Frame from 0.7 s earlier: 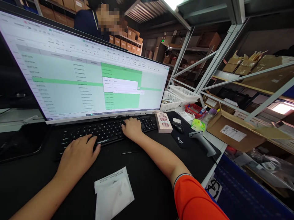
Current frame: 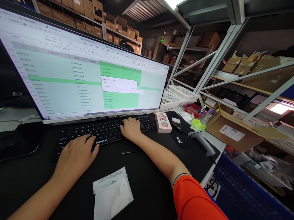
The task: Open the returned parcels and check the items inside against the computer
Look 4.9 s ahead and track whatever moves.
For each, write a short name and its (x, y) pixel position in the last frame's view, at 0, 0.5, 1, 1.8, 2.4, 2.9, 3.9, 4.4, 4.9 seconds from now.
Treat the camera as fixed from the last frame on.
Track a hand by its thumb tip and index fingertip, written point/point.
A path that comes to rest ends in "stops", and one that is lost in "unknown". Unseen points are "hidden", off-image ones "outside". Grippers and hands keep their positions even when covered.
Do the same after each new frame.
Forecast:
left hand: (96, 144)/(94, 138) (95, 142)/(82, 133) (96, 143)/(88, 135) (89, 142)/(79, 138) (92, 143)/(86, 138) (92, 143)/(87, 138) (93, 143)/(86, 138) (96, 144)/(83, 134) (99, 146)/(91, 136)
right hand: (120, 126)/(124, 123) (121, 126)/(123, 124) (112, 133)/(113, 127) (114, 133)/(109, 131) (110, 132)/(109, 129) (105, 138)/(106, 130) (119, 127)/(123, 124) (118, 129)/(122, 125) (113, 132)/(118, 127)

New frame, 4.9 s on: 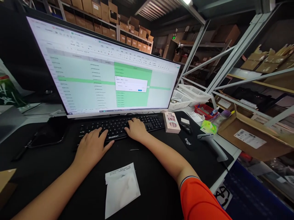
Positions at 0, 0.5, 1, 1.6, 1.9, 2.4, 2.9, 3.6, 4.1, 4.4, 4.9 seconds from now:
black computer mouse: (186, 128) (189, 119) (186, 127) stops
right hand: (124, 128)/(128, 123) (183, 116)/(181, 113) (183, 128)/(181, 122) (183, 128)/(181, 123) (183, 128)/(181, 123) (183, 128)/(182, 123) (183, 128)/(181, 123) (182, 128)/(181, 123) (182, 128)/(181, 123) (183, 128)/(185, 121) (168, 130)/(165, 128)

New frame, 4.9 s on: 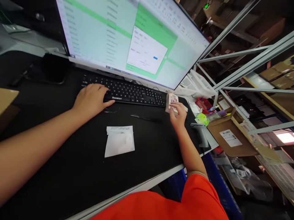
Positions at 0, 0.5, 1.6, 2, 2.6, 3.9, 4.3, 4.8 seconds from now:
small white pouch: (120, 141) (119, 145) (118, 136) (118, 137) (118, 137) (112, 141) stops
left hand: (113, 101)/(109, 92) (109, 93)/(111, 91) (123, 130)/(113, 136) (125, 130)/(118, 136) (125, 132)/(118, 135) (109, 96)/(103, 89) (106, 99)/(103, 92) (106, 98)/(104, 92)
right hand: (171, 110)/(168, 108) (124, 148)/(122, 141) (129, 134)/(127, 136) (131, 131)/(127, 134) (130, 131)/(127, 133) (132, 95)/(136, 89) (136, 96)/(139, 89) (124, 100)/(123, 94)

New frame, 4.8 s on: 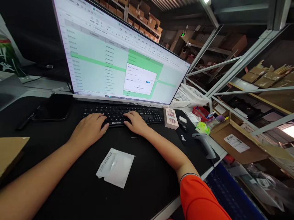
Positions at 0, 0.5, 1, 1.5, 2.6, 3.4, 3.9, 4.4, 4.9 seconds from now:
left hand: (107, 123)/(105, 117) (106, 122)/(105, 118) (115, 130)/(117, 121) (114, 126)/(110, 117) (112, 125)/(109, 118) stops
right hand: (124, 121)/(123, 115) (122, 117)/(122, 109) (121, 121)/(121, 114) (121, 121)/(123, 113) (115, 121)/(114, 115) (134, 113)/(137, 112) stops

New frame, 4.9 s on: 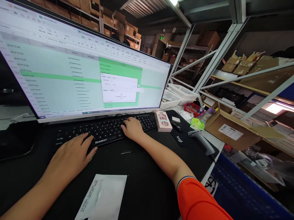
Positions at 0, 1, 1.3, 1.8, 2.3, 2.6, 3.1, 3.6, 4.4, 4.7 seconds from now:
left hand: (94, 146)/(90, 136) (94, 146)/(90, 135) (94, 146)/(90, 135) (94, 146)/(90, 135) (94, 146)/(90, 135) (94, 146)/(90, 136) (92, 145)/(85, 135) (94, 144)/(83, 135) (90, 142)/(84, 138) (88, 142)/(83, 137)
right hand: (121, 125)/(124, 124) (119, 125)/(123, 123) (119, 125)/(123, 124) (119, 125)/(123, 123) (120, 125)/(123, 122) (120, 125)/(123, 124) (117, 127)/(120, 121) (109, 137)/(108, 128) (106, 139)/(105, 131) (118, 128)/(123, 124)

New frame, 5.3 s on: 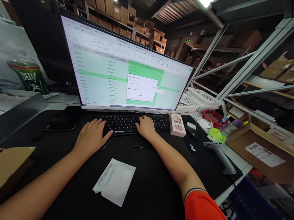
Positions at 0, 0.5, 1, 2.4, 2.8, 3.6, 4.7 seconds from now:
right hand: (136, 123)/(139, 120) (128, 128)/(129, 121) (164, 120)/(163, 117) (189, 133)/(188, 127) stops

